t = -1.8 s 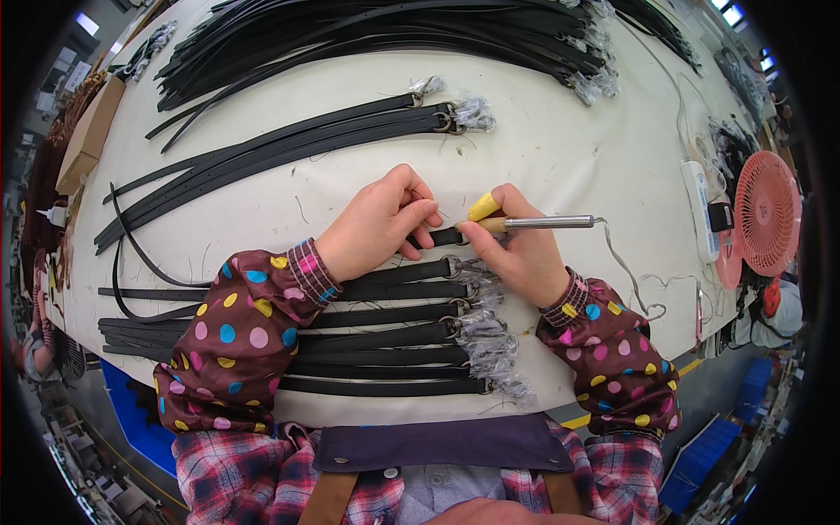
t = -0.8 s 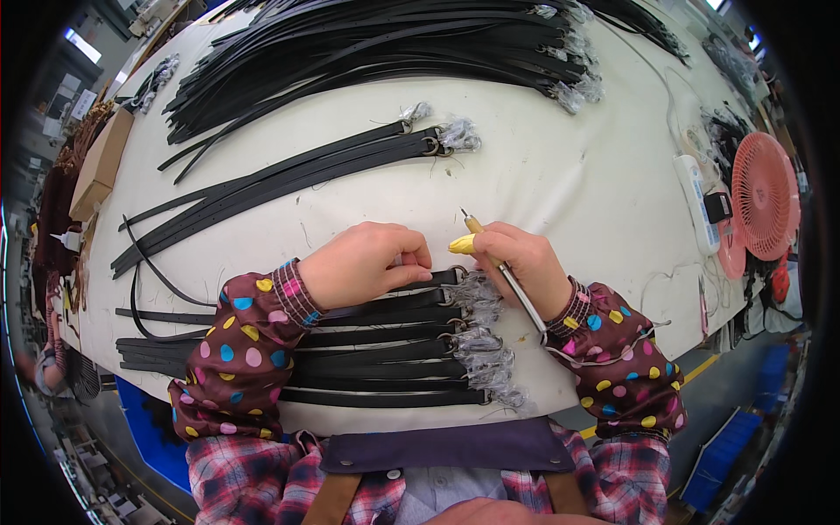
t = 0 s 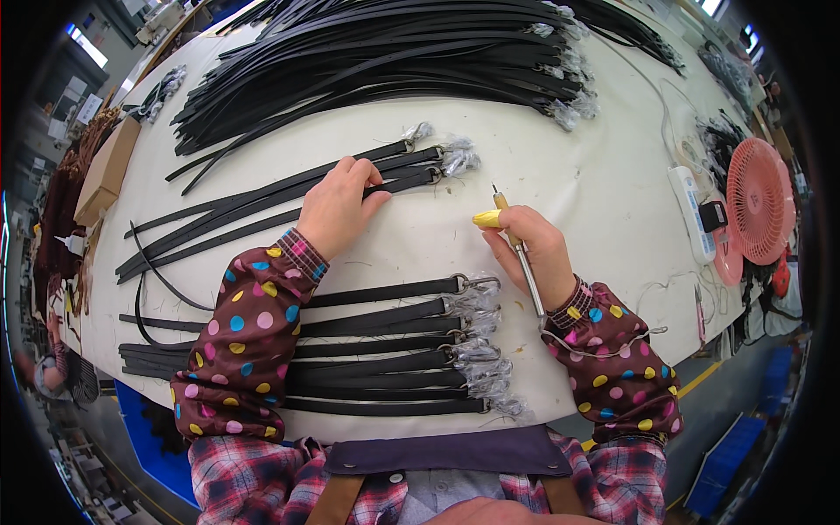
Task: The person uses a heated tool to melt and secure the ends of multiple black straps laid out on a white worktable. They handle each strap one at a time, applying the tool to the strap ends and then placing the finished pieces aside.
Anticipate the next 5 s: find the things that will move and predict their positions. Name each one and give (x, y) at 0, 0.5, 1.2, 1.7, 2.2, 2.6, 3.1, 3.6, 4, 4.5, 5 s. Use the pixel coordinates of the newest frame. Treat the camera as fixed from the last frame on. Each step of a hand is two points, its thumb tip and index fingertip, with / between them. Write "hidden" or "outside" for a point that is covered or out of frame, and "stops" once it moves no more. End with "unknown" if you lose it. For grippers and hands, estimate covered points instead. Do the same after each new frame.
heated tool with wooden grip and metal barrel: (521, 256) (510, 248) (508, 251) (526, 243) (534, 239) (533, 243) (510, 251) (507, 261) (518, 245) (506, 252) (512, 250)
black strap with wrapped metal clasp: (278, 220) (291, 246) (291, 252) (294, 258) (261, 254) (255, 259) (280, 261) (242, 279) stops
black strap with wrapped metal clasp: (278, 198) (278, 198) (278, 198) (278, 198) (278, 198) (278, 198) (278, 198) (284, 194) (285, 191) (289, 266) (292, 270)
left hand: (382, 198)/(370, 183) (402, 242)/(391, 227) (410, 247)/(414, 237) (428, 244)/(438, 234) (445, 243)/(435, 237) (395, 253)/(396, 242) (382, 254)/(380, 248) (388, 170)/(380, 154) (391, 169)/(378, 161) (403, 265)/(390, 252) (419, 258)/(410, 248)
right hand: (489, 235)/(488, 221) (483, 238)/(483, 213) (482, 244)/(482, 221) (488, 234)/(485, 216) (497, 230)/(494, 216) (500, 236)/(497, 224) (484, 244)/(482, 226) (481, 250)/(480, 239) (495, 230)/(491, 217) (475, 253)/(478, 224) (483, 246)/(484, 224)

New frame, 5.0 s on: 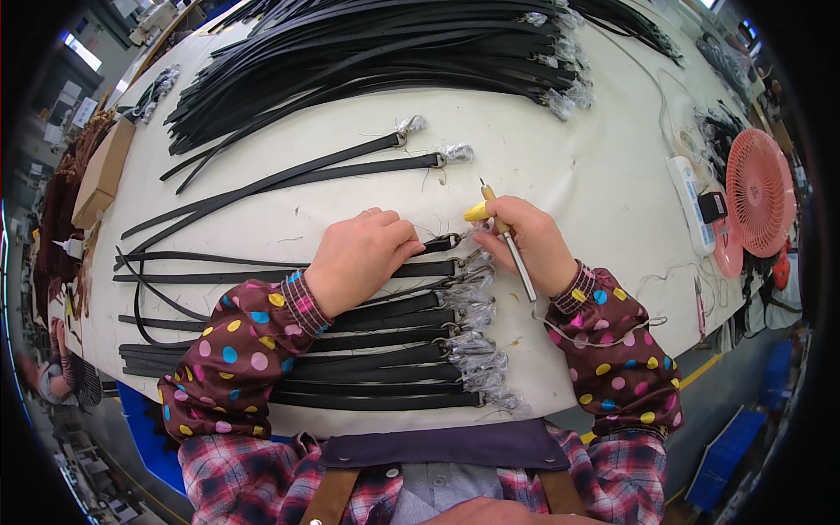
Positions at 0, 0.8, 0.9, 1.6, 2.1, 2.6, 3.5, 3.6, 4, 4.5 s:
left hand: (414, 251)/(404, 241) (429, 257)/(428, 235) (431, 253)/(434, 232) (427, 235)/(417, 233) (428, 233)/(419, 233) (428, 233)/(419, 232) (422, 219)/(416, 223) (422, 219)/(416, 223) (423, 220)/(416, 221) (417, 244)/(407, 229)
right hand: (478, 238)/(479, 216) (474, 239)/(478, 218) (478, 236)/(477, 215) (453, 234)/(464, 228) (454, 240)/(466, 231) (450, 245)/(465, 233) (451, 234)/(463, 224) (451, 234)/(463, 225) unknown

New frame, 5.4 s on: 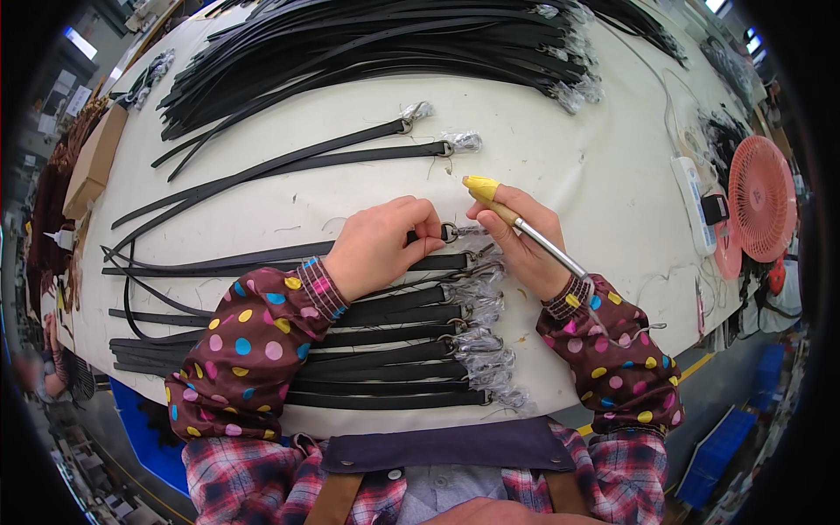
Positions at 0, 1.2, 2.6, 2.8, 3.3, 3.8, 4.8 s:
heated tool with wooden grip and metal barrel: (528, 230) (506, 222) (505, 216) (505, 216) (504, 216) (507, 250) (499, 244)
right hand: (480, 212)/(474, 196) (449, 234)/(461, 223) (447, 225)/(461, 215) (447, 225)/(459, 216) (446, 225)/(461, 216) (466, 233)/(471, 216) (465, 235)/(466, 213)

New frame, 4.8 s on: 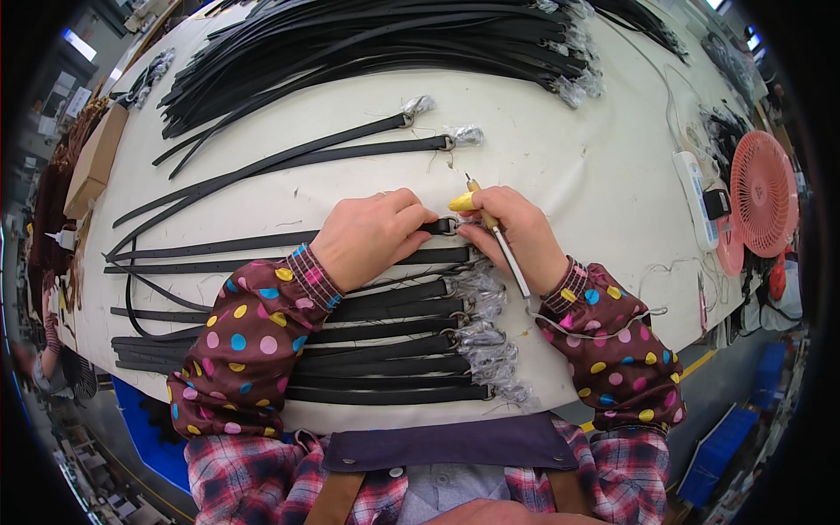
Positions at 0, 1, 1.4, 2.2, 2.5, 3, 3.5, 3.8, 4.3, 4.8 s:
heated tool with wooden grip and metal barrel: (500, 238) (511, 226) (504, 239) (491, 255) (505, 253) (535, 208) (506, 223) (514, 220) (525, 211) (519, 221)
black strap with wrapped metal clasp: (283, 240) (281, 234) (281, 230) (272, 256) (228, 256) stops
black strap with wrapped metal clasp: (278, 157) (278, 157) (278, 157) (278, 157) (278, 157) (270, 212) (293, 242) (296, 238) (290, 236) (288, 235)
left hand: (422, 236)/(429, 221) (427, 228)/(414, 220) (415, 220)/(409, 201) (420, 238)/(416, 234) (394, 172)/(392, 154) (407, 192)/(392, 183) (426, 242)/(425, 222) (445, 240)/(446, 216) (434, 219)/(426, 219) (438, 218)/(428, 218)
right hand: (467, 228)/(467, 206) (465, 215)/(467, 198) (468, 220)/(472, 208) (462, 244)/(462, 232) (463, 240)/(468, 231) (500, 188)/(506, 167) (479, 212)/(473, 193) (482, 202)/(479, 173) (461, 226)/(473, 216) (458, 232)/(475, 216)

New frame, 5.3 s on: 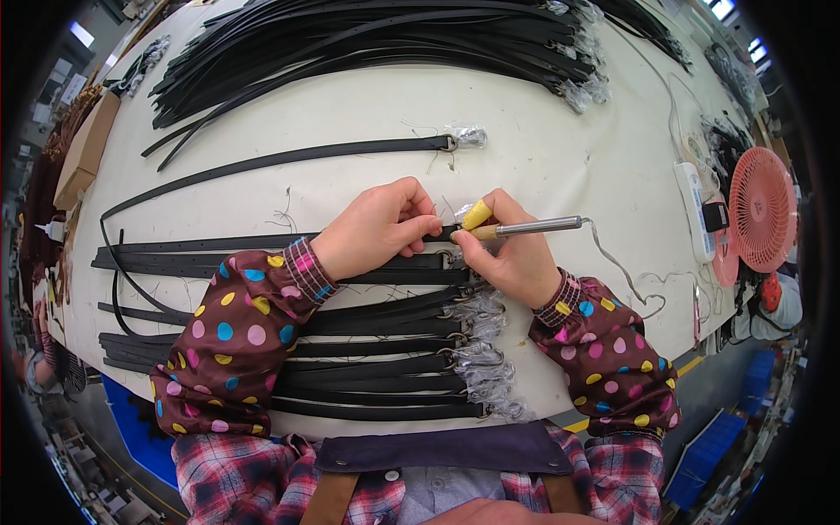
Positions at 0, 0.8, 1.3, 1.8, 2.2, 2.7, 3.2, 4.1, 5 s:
heated tool with wooden grip and metal barrel: (518, 228) (522, 224) (517, 222) (516, 221) (522, 224) (502, 246) (507, 242) (533, 225) (530, 220)
right hand: (458, 236)/(476, 223) (460, 231)/(477, 219) (458, 226)/(477, 215) (457, 227)/(477, 214) (464, 223)/(475, 212) (466, 227)/(470, 210) (468, 221)/(474, 208) (474, 224)/(464, 208) (469, 231)/(480, 220)

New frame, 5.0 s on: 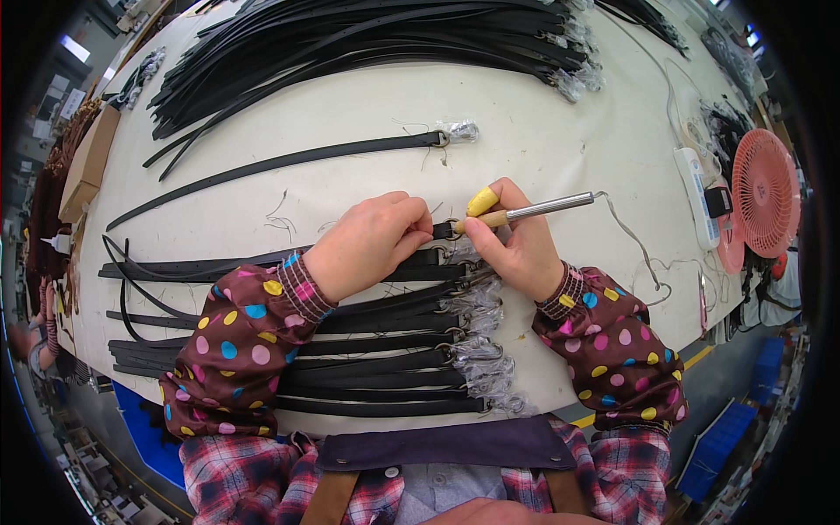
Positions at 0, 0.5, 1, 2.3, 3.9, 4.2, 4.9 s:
left hand: (421, 237)/(419, 227) (426, 232)/(421, 219) (439, 230)/(431, 217) unknown

